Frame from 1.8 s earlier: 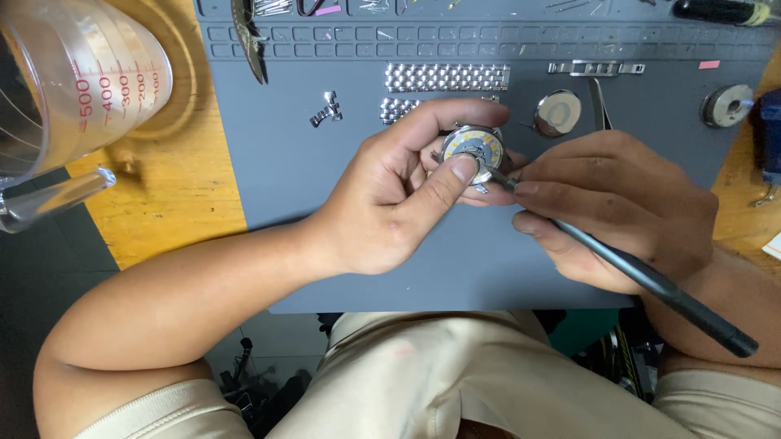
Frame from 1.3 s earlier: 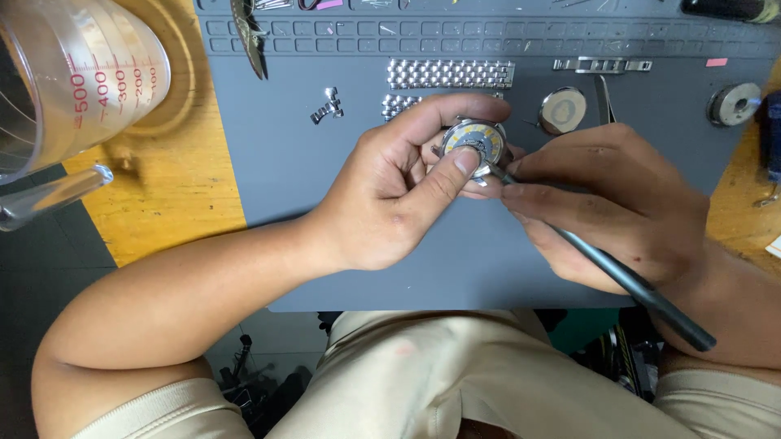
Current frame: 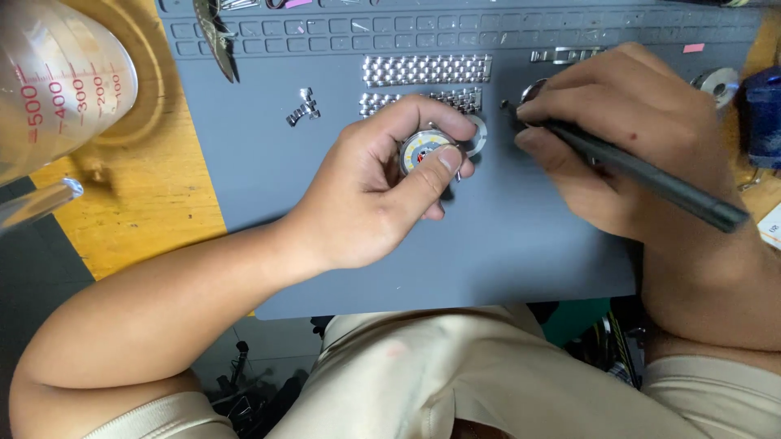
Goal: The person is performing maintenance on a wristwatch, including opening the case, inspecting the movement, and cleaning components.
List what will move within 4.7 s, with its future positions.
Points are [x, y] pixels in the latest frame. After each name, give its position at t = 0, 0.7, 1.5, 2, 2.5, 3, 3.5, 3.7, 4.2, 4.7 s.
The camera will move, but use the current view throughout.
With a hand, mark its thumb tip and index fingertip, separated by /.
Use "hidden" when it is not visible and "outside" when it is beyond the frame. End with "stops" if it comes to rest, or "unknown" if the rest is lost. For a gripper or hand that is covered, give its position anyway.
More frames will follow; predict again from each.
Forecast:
steel watch case: [431, 156] [426, 148] [459, 136] [471, 150] [468, 145] [464, 142] [469, 145] [467, 143] [452, 150] [460, 163]
dark gray precision screwdriver: [635, 168] [607, 176] [630, 231] [646, 221] [628, 228] [615, 240] [611, 236] [613, 243] [607, 257] [551, 211]
round white watch dial: [428, 154] [428, 144] [457, 134] [467, 150] [466, 144] [463, 141] [466, 144] [465, 143] hidden hidden
small quartz watch movement: [427, 155] [441, 148] [459, 140] [468, 153] [464, 148] [463, 144] hidden hidden hidden hidden
left hand: [454, 154]/[468, 139] [442, 145]/[466, 123] [454, 158]/[481, 88] [455, 163]/[489, 104] [446, 157]/[484, 99] [444, 150]/[481, 94] [445, 154]/[483, 100] [444, 153]/[482, 97] [451, 157]/[483, 108] [470, 184]/[495, 126]
right hand: [518, 131]/[525, 114] [511, 142]/[512, 122] [540, 203]/[541, 161] [540, 199]/[531, 159] [532, 203]/[529, 162] [523, 218]/[505, 182] [520, 216]/[514, 173] [521, 223]/[512, 178] [518, 237]/[502, 192] [489, 187]/[503, 188]

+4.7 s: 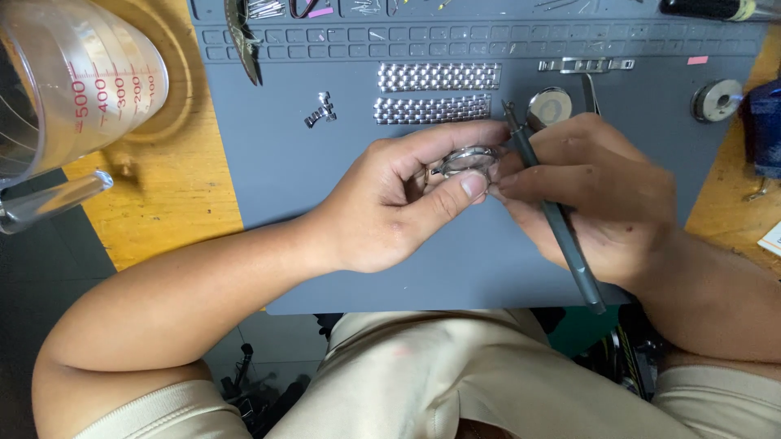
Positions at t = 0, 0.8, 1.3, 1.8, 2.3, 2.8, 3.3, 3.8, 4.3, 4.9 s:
steel watch case: [466, 162] [438, 124] [477, 179] [452, 189] [459, 179] [445, 179] [444, 174] [445, 174] stops
dark gray precision screwdriver: [553, 210] [538, 242] [532, 211] [495, 211] [507, 206] [496, 216] [537, 180] [543, 179] [573, 153] [578, 215]
clear round watch crystal: hidden hidden hidden hidden hidden hidden hidden hidden [449, 137] [513, 193]
left hand: [475, 182]/[501, 128] [439, 126]/[468, 101] [462, 183]/[447, 183] [439, 187]/[419, 189] [419, 180]/[417, 197] [387, 175]/[406, 188] [402, 167]/[397, 184] [454, 194]/[436, 133] [415, 145]/[425, 139] [483, 198]/[496, 181]
right hand: [494, 186]/[506, 187] [506, 208]/[510, 210] [493, 172]/[493, 172] [466, 182]/[473, 182] [481, 177]/[477, 184] [458, 213]/[478, 202] [503, 145]/[502, 154] [502, 147]/[505, 149] [539, 118]/[538, 121] [514, 200]/[531, 197]

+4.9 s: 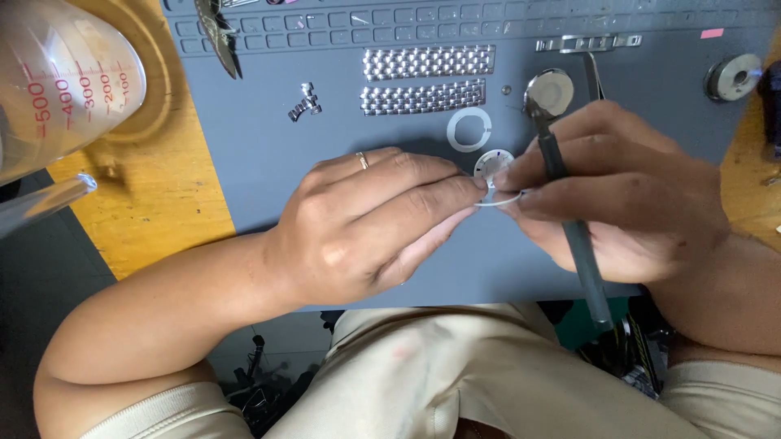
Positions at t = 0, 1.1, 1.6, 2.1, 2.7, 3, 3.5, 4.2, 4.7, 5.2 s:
steel watch case: [435, 176] [435, 176] [435, 176] [435, 176] [435, 177] [446, 170] [470, 177] [409, 143] [403, 148] [430, 158]
dark gray precision screwdriver: [570, 217] [581, 217] [574, 241] [578, 253] [580, 185] [598, 174] [601, 173] [520, 191] [508, 215] [521, 214]
clear round watch crystal: [498, 195] [498, 198] [491, 213] [491, 234] [508, 152] [522, 136] [525, 130] [469, 138] hidden hidden
left hand: [462, 203]/[477, 183] [469, 214]/[467, 206] [453, 227]/[449, 221] [446, 234]/[449, 242] [425, 195]/[414, 166] [449, 194]/[446, 177] [444, 206]/[457, 182] [398, 170]/[397, 112] [401, 161]/[374, 126] [443, 185]/[433, 162]
right hand: [501, 201]/[518, 198] [512, 226]/[531, 200] [520, 252]/[539, 235] [516, 238]/[540, 274] [513, 168]/[537, 166] [533, 169]/[561, 162] [539, 160]/[569, 157] [493, 161]/[483, 160] [501, 165]/[479, 180] [486, 191]/[496, 187]

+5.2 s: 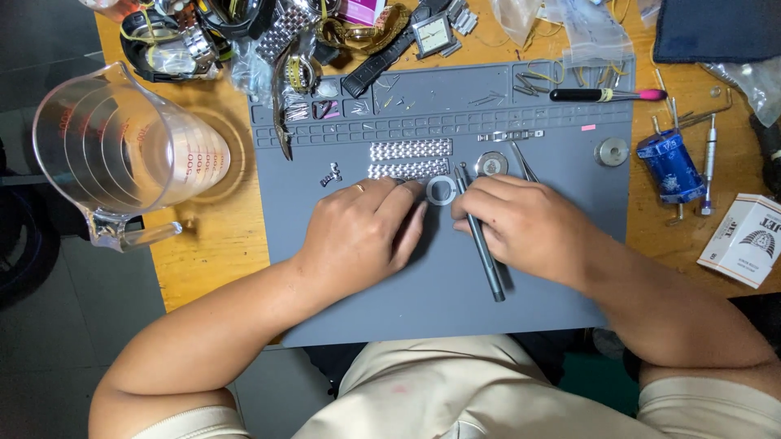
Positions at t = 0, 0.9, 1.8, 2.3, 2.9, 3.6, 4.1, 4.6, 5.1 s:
dark gray precision screwdriver: [481, 234] [532, 196] [538, 238] [529, 255] [533, 261] [526, 267] [515, 263] [509, 262] [551, 253]
round white watch dial: hidden [449, 198] [434, 187] [432, 187] [434, 190] [433, 195] [427, 189] [430, 195] [434, 198]
left hand: [422, 206]/[416, 195] [450, 216]/[443, 181] [432, 211]/[446, 162] [419, 199]/[446, 163] [418, 195]/[451, 170] [420, 202]/[447, 178] [420, 199]/[443, 174] [422, 207]/[443, 175] [425, 218]/[442, 173]
right hand: [456, 221]/[462, 216] [471, 191]/[479, 174] [497, 219]/[500, 183] [484, 238]/[483, 222] [486, 244]/[487, 232] [479, 241]/[476, 239] [472, 232]/[465, 234] [469, 232]/[467, 229] [504, 248]/[491, 226]

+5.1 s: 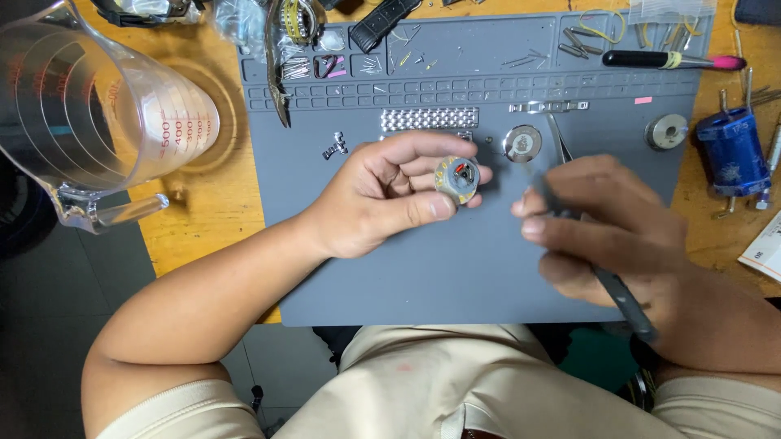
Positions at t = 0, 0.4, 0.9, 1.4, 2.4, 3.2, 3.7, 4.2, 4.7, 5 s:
steel watch case: hidden [411, 163] [411, 163] [411, 163] [411, 163] [407, 168] [400, 178] [451, 148] [496, 231] [493, 201]
dark gray precision screwdriver: [591, 256] [560, 207] [572, 180] [567, 183] [543, 234] [577, 262] stops
round white watch dial: [455, 180] [469, 200] [463, 185] [464, 182] [454, 234] [424, 205] [424, 205] [424, 205] [424, 205] hidden
small quartz watch movement: [463, 173] [484, 192] [514, 151] [498, 183] [498, 183] [498, 183] [498, 183] [498, 183] hidden hidden
dark blue cleaning cloth: [760, 11] hidden hidden hidden hidden hidden hidden [751, 85] [520, 207] [475, 207]
left hand: [446, 210]/[470, 155] [468, 233]/[483, 170] [456, 219]/[473, 154] [456, 210]/[475, 152] [458, 253]/[438, 224] [411, 200]/[398, 162] [399, 189]/[388, 174] [439, 185]/[419, 186] [408, 206]/[428, 117] [409, 218]/[450, 212]
right hand: [539, 253]/[526, 226] [480, 208]/[506, 189] [534, 156]/[536, 165] [525, 175]/[528, 181] [572, 225]/[531, 211] [683, 212]/[676, 175] unknown

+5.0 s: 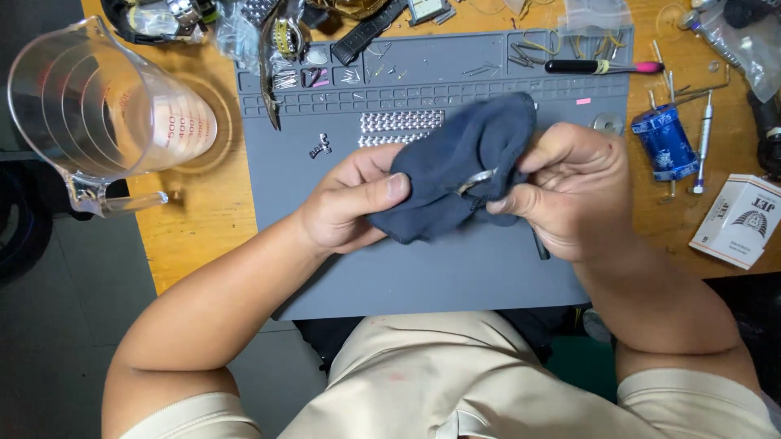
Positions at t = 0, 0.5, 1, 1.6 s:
steel watch case: [476, 182] [449, 182] [444, 185] [440, 189]
dark blue cleaning cloth: [458, 168] [442, 163] [446, 210] [434, 200]
left hand: [402, 186]/[438, 183] [424, 201]/[426, 188] [430, 201]/[434, 215] [433, 205]/[431, 207]
right hand: [493, 205]/[525, 173] [464, 190]/[483, 183] [463, 203]/[476, 216] [448, 203]/[442, 188]

